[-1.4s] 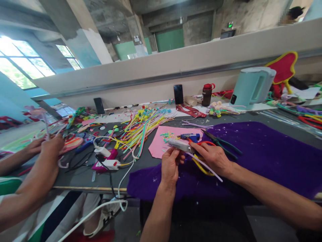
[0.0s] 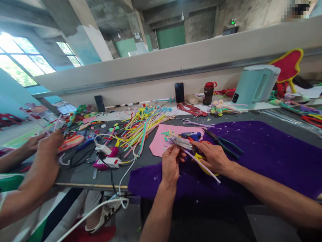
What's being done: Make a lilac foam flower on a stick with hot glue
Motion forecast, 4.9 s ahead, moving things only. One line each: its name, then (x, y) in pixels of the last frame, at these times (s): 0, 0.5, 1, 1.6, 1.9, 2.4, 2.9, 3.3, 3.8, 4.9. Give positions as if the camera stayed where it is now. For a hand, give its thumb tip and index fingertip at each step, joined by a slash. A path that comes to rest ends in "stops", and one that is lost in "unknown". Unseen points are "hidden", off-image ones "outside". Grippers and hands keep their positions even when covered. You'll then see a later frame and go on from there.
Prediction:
yellow and red handled scissors: (194, 149) (194, 149) (194, 150) (198, 142) (198, 145) (197, 147) (197, 151) stops
lilac flower on a stem: (172, 141) (172, 141) (173, 141) (181, 144) (184, 143) (184, 144) (175, 142) (172, 143) stops
left hand: (180, 147)/(181, 146) (180, 146)/(182, 146) (180, 147)/(181, 145) (187, 148)/(190, 147) (190, 149)/(192, 147) (190, 148)/(190, 147) (181, 145)/(182, 144) (179, 145)/(178, 143) stops
right hand: (197, 159)/(193, 143) (198, 157)/(193, 143) (200, 156)/(193, 144) (195, 152)/(191, 142) (194, 156)/(192, 143) (194, 157)/(192, 145) (196, 159)/(193, 142) stops

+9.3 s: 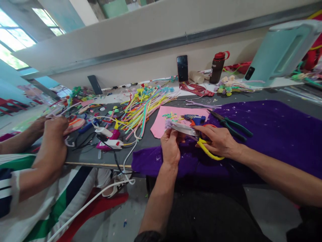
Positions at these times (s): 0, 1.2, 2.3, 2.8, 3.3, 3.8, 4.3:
yellow and red handled scissors: (198, 136) (197, 137) (198, 134) (198, 134) (198, 134) (198, 135) (202, 130)
lilac flower on a stem: (169, 125) (168, 126) (170, 126) (171, 125) (171, 126) (172, 125) (178, 127)
left hand: (178, 128)/(179, 125) (178, 128)/(179, 124) (177, 129)/(181, 130) (179, 130)/(181, 130) (180, 130)/(183, 131) (180, 130)/(182, 129) (185, 131)/(190, 129)

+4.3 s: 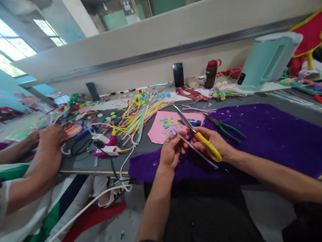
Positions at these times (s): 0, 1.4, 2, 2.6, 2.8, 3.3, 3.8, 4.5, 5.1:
yellow and red handled scissors: (196, 134) (197, 142) (205, 135) (206, 136) (208, 138) (209, 143) (207, 143) stops
left hand: (181, 136)/(185, 134) (176, 136)/(175, 134) (180, 136)/(181, 134) (181, 136)/(181, 133) (179, 136)/(178, 132) (179, 136)/(180, 133) (179, 136)/(181, 136) stops
right hand: (194, 147)/(190, 132) (201, 149)/(196, 134) (202, 145)/(200, 128) (206, 146)/(201, 130) (209, 149)/(203, 132) (211, 153)/(203, 138) (209, 154)/(202, 138) (209, 153)/(202, 138) (206, 150)/(201, 138)

